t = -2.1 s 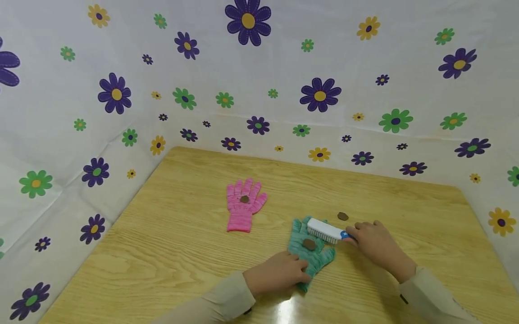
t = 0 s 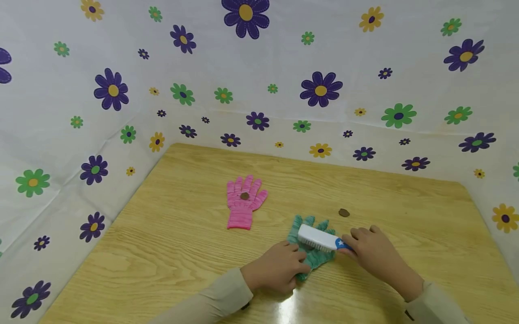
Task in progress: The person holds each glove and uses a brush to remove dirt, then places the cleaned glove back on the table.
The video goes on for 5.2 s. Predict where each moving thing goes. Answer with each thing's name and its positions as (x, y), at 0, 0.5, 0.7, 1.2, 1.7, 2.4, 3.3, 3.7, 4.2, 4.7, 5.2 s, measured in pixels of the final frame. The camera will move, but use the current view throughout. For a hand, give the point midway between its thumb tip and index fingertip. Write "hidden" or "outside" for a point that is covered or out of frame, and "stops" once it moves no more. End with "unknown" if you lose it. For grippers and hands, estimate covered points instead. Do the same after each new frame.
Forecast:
white scrub brush with blue handle: (326, 240) (327, 237) (336, 223) (328, 245) (325, 245) (329, 235) (332, 230) (324, 254) (326, 243) (343, 215) (321, 252)
right hand: (329, 243) (331, 238) (337, 228) (332, 245) (329, 243) (332, 235) (335, 234) (328, 250) (328, 246) (337, 226) (324, 252)

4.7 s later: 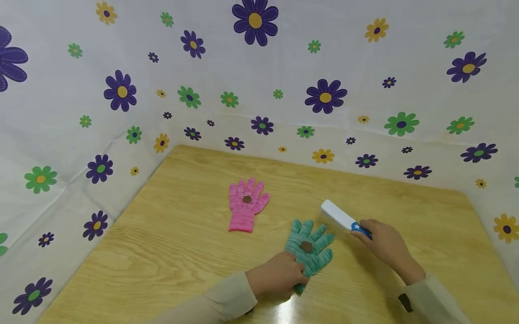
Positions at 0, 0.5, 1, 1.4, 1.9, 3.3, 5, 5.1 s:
white scrub brush with blue handle: (345, 221) (323, 257) (336, 223) (321, 253) (336, 223) (326, 248) (348, 211) (328, 230)
right hand: (339, 231) (326, 257) (331, 233) (322, 253) (334, 231) (331, 251) (341, 225) (331, 236)

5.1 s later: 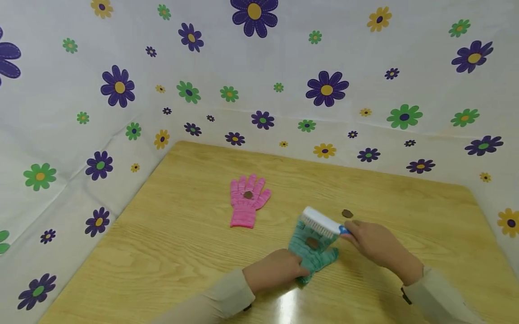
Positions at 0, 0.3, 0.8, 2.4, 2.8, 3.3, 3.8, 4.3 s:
white scrub brush with blue handle: (329, 226) (322, 252) (338, 203) (332, 207) (322, 238) (325, 221) (328, 218) (322, 232)
brown dirt clump: (313, 243) (313, 243) (313, 243) (313, 243) (312, 236) (310, 230) (306, 234) hidden
left hand: (289, 273) (291, 271) (298, 264) (287, 264) (288, 276) (288, 274) (290, 268) (283, 265)
right hand: (333, 231) (324, 252) (333, 213) (330, 217) (325, 239) (325, 223) (330, 222) (325, 236)

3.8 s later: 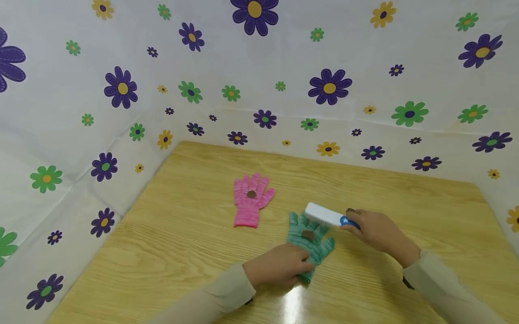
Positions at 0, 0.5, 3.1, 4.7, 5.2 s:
white scrub brush with blue handle: (331, 217) (325, 231) (339, 215) (326, 232) (325, 235)
brown dirt clump: (308, 235) hidden (317, 246) (349, 205) (349, 205)
right hand: (333, 221) (329, 236) (334, 221) (331, 233) (327, 237)

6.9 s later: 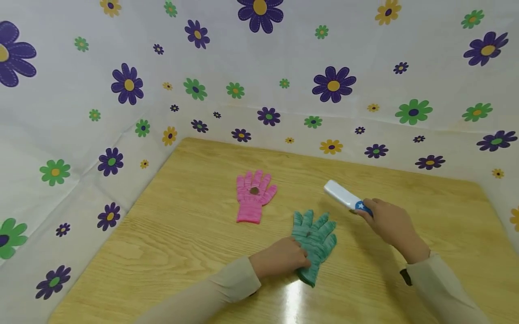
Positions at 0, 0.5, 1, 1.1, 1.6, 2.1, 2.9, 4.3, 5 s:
green knit glove: (314, 246) (315, 245) (316, 240) (316, 232) (319, 199) (321, 197) stops
pink knit glove: (254, 197) (254, 197) (254, 197) (254, 197) (254, 197) (254, 197) (256, 199) (273, 215) (275, 226)
white scrub brush with blue handle: (349, 199) (339, 220) (369, 207) (375, 209) (406, 215) (415, 221) (375, 226) (377, 228) (332, 223)
right hand: (342, 212) (339, 226) (364, 214) (369, 215) (397, 228) (405, 233) (369, 233) (372, 238) (334, 231)

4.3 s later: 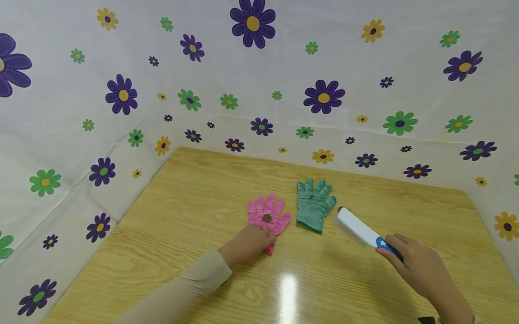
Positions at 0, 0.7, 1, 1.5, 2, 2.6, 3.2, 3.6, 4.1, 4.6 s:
pink knit glove: (267, 223) (268, 235) (266, 235) (268, 238) (267, 236) (268, 236) (269, 235) (269, 236) stops
white scrub brush with blue handle: (368, 235) (324, 231) (294, 232) (291, 211) (283, 232) (281, 236) (277, 236) (280, 230) (278, 237) (281, 235)
left hand: (260, 238) (259, 251) (259, 252) (259, 254) (256, 256) (260, 253) (257, 255) (254, 257) (251, 261) (250, 264)
right hand: (364, 244) (327, 239) (298, 234) (292, 218) (287, 231) (285, 236) (283, 234) (285, 224) (282, 233) (286, 230)

